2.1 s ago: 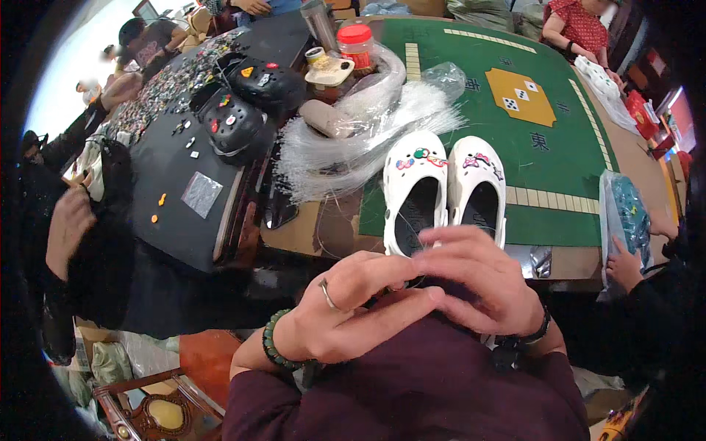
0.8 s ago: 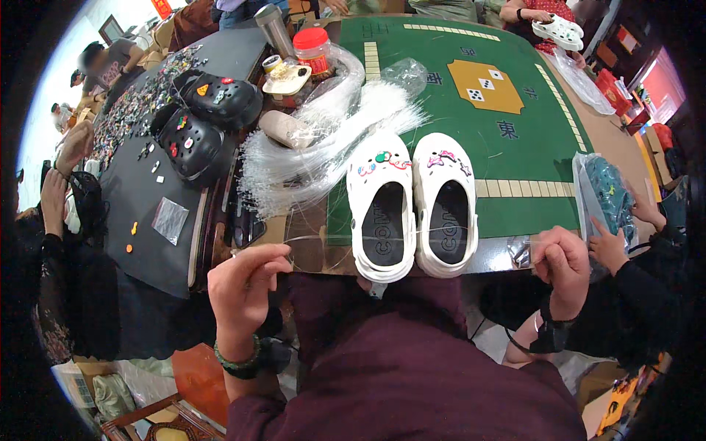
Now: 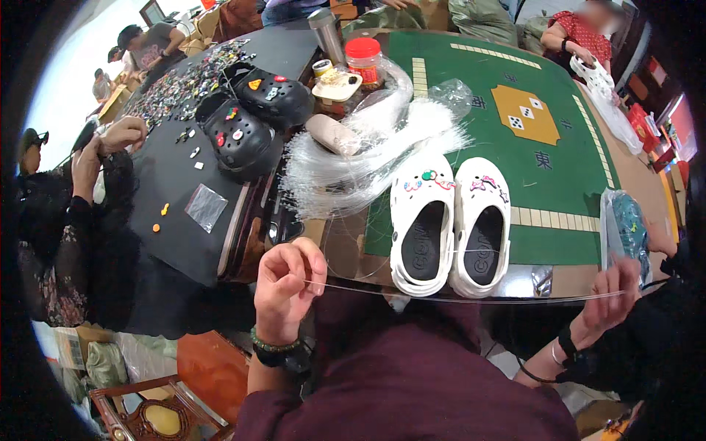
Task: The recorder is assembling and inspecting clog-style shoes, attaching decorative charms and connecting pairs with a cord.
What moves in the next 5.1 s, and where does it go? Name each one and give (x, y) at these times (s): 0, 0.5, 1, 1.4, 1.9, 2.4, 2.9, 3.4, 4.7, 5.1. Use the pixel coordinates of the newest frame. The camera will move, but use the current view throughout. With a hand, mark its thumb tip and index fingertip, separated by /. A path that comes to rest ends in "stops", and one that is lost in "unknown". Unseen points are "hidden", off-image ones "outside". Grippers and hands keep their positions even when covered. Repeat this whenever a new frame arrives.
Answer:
white clog with green and multicolored charms: (422, 223) (422, 223) (422, 223) (422, 216) (422, 216) (422, 215) (424, 203) stops
thin clear plastic cord: (463, 301) (433, 345) (414, 308) (430, 312) (455, 332) (455, 328) (453, 266) (472, 286) (455, 327) (470, 327)
left hand: (296, 278)/(297, 280) (333, 292)/(328, 287) (383, 296)/(388, 293) (408, 288)/(411, 290) (420, 265)/(428, 270) (420, 266)/(429, 271) (408, 266)/(408, 251) (465, 302)/(470, 283) (464, 265)/(466, 263) (484, 260)/(487, 256)
right hand: (633, 271)/(630, 262) (542, 339)/(544, 334) (447, 310)/(444, 302) (438, 276)/(443, 266) (446, 249)/(446, 243) (435, 260)/(429, 252) (496, 242)/(491, 232) (479, 282)/(476, 269) (482, 318)/(476, 300) (486, 320)/(480, 279)

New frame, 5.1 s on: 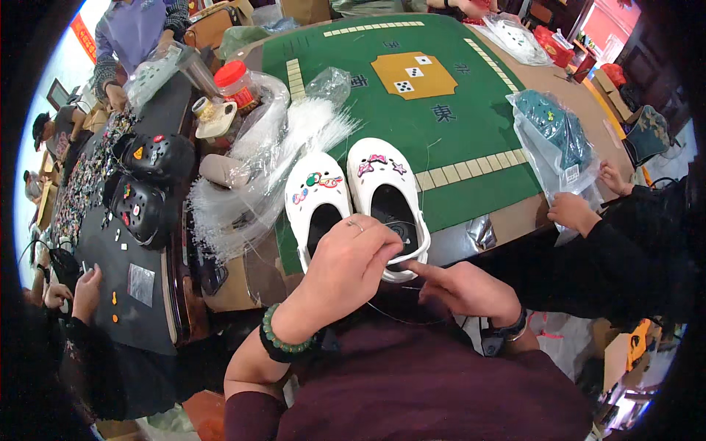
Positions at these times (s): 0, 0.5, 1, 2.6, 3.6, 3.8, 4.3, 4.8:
white clog with pink bow and star charms: (386, 205) (388, 205) (385, 204) (361, 218) (379, 211) stops
thin clear plastic cord: (403, 318) (404, 256) (402, 226) (335, 238) (318, 206) (316, 213) (320, 221) (322, 217)
left hand: (391, 246)/(392, 241) (373, 216)/(374, 214) (377, 227)/(378, 223) (305, 238)/(305, 236) (298, 227)/(295, 211) (302, 230)/(300, 217) (314, 234)/(312, 226) (313, 237)/(309, 226)
right hand: (432, 296)/(405, 260) (418, 272)/(408, 242) (391, 249)/(393, 236) (377, 244)/(355, 208) (338, 210)/(334, 197) (336, 215)/(333, 202) (335, 224)/(326, 211) (337, 225)/(328, 207)

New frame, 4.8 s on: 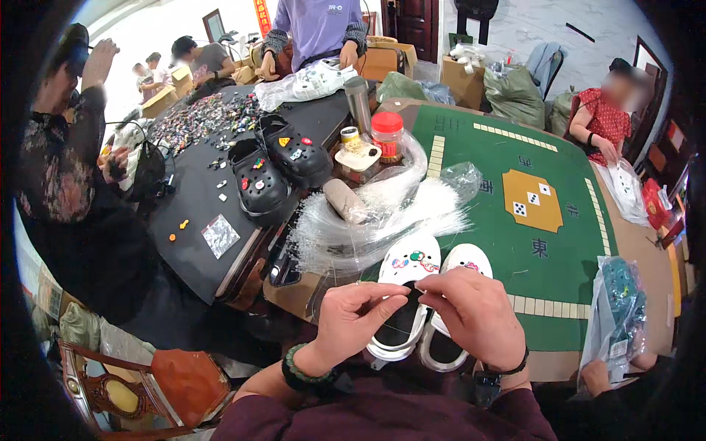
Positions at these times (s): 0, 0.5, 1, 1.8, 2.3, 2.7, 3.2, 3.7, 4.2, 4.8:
thin clear plastic cord: (416, 291) (410, 299) (406, 296) (407, 297) (421, 276) (436, 272) (433, 270) (437, 271) (434, 269) (430, 270)
left hand: (398, 301)/(400, 291) (400, 302)/(403, 293) (396, 297)/(399, 290) (400, 301)/(402, 291) (415, 278)/(418, 268) (427, 274)/(430, 271) (423, 273)/(428, 269) (426, 275)/(431, 270) (421, 274)/(426, 269) (418, 276)/(424, 271)
right hand: (425, 304)/(427, 288) (417, 308)/(425, 299) (413, 308)/(421, 299) (415, 309)/(421, 299) (427, 291)/(432, 280) (441, 279)/(449, 276) (440, 278)/(446, 274) (445, 276)/(451, 274) (444, 278)/(448, 276) (440, 277)/(444, 275)

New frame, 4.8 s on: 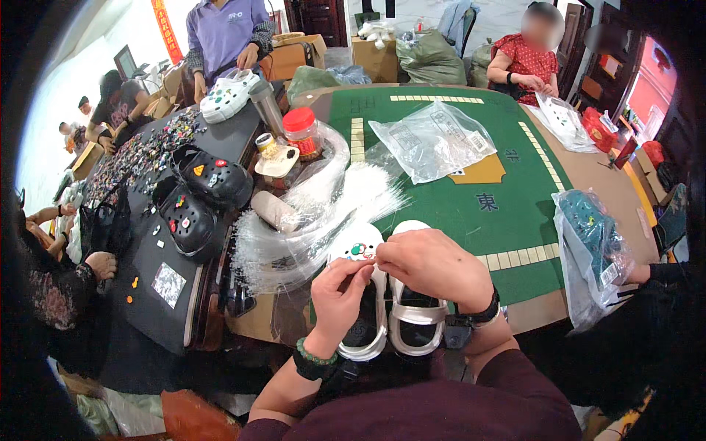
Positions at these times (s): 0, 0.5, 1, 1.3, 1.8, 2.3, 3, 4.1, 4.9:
thin clear plastic cord: (375, 260) (385, 290) (385, 289) (382, 293) (378, 269) (390, 256) (392, 263) stops
clear plastic bag: (435, 140) (435, 140) (469, 138) (473, 128) (473, 128) hidden hidden hidden hidden
left hand: (365, 268)/(369, 262) (370, 270)/(370, 269) (369, 269)/(370, 269) (361, 267)/(361, 269) (370, 264)/(370, 260) (381, 263)/(379, 257) (384, 269)/(383, 262) stops
right hand: (386, 265)/(390, 261) (398, 212)/(399, 195) (455, 189)/(475, 168) (456, 180)/(461, 167) (381, 285)/(381, 273) (401, 259)/(401, 258) (403, 266)/(402, 263) stops

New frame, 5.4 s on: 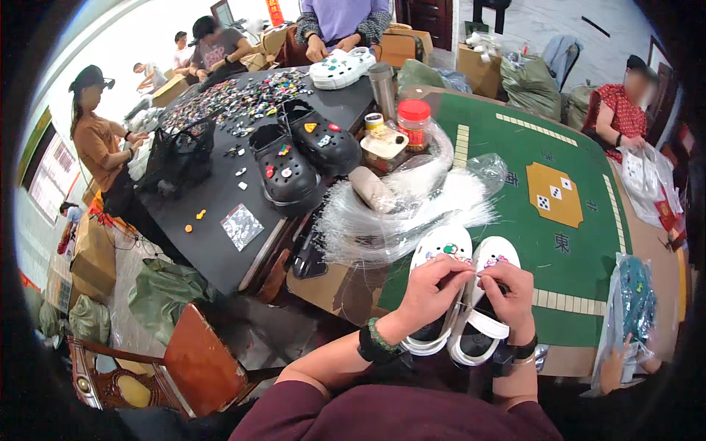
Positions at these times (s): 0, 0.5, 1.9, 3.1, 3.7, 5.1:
left hand: (468, 274)/(470, 268) (465, 275)/(469, 268) (464, 276)/(466, 271) (472, 275)/(472, 269) (453, 263)/(456, 260) (342, 277)/(341, 274)
right hand: (483, 280)/(483, 278) (483, 282)/(483, 277) (478, 283)/(481, 280) (482, 277)/(484, 276) (493, 277)/(495, 275) (446, 345)/(443, 325)

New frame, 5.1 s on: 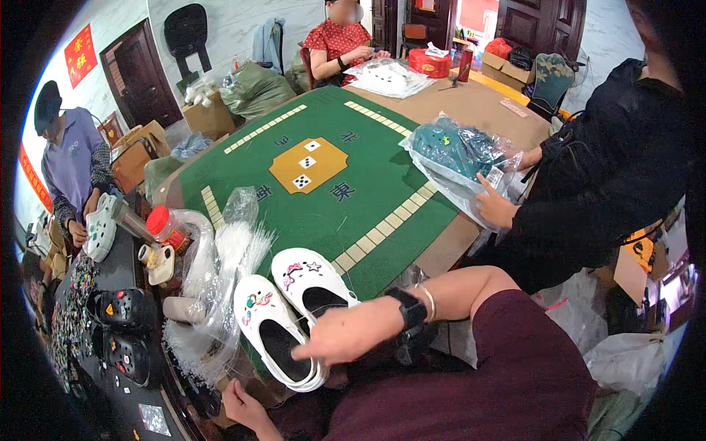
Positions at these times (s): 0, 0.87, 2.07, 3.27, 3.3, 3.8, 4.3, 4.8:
white clog with green and multicolored charms: (276, 331) (326, 133) (360, 144) stops
white clog with pink bow and star charms: (313, 289) (380, 136) (395, 140) stops
black clog with yellow triangle charm: (121, 308) (121, 308) (121, 308) (165, 293) (172, 294) (251, 307) (257, 303) (269, 299)
black clog with red and white charms: (127, 354) (127, 354) (127, 354) (210, 348) (221, 350) (297, 348) (294, 349) (320, 342)
left hand: (237, 384)/(235, 382) (239, 384)/(240, 383) (126, 370)/(119, 369) (166, 317)/(157, 313) (173, 317)/(164, 313) (254, 334)/(244, 320) (201, 325)/(198, 324) (276, 371)/(275, 363)
right hand: (329, 360)/(309, 350) (348, 120)/(352, 114) (374, 257)/(360, 244) (369, 270)/(359, 261) (369, 270)/(358, 261) (357, 299)/(349, 286) (352, 348)/(344, 303) (356, 289)/(352, 259)

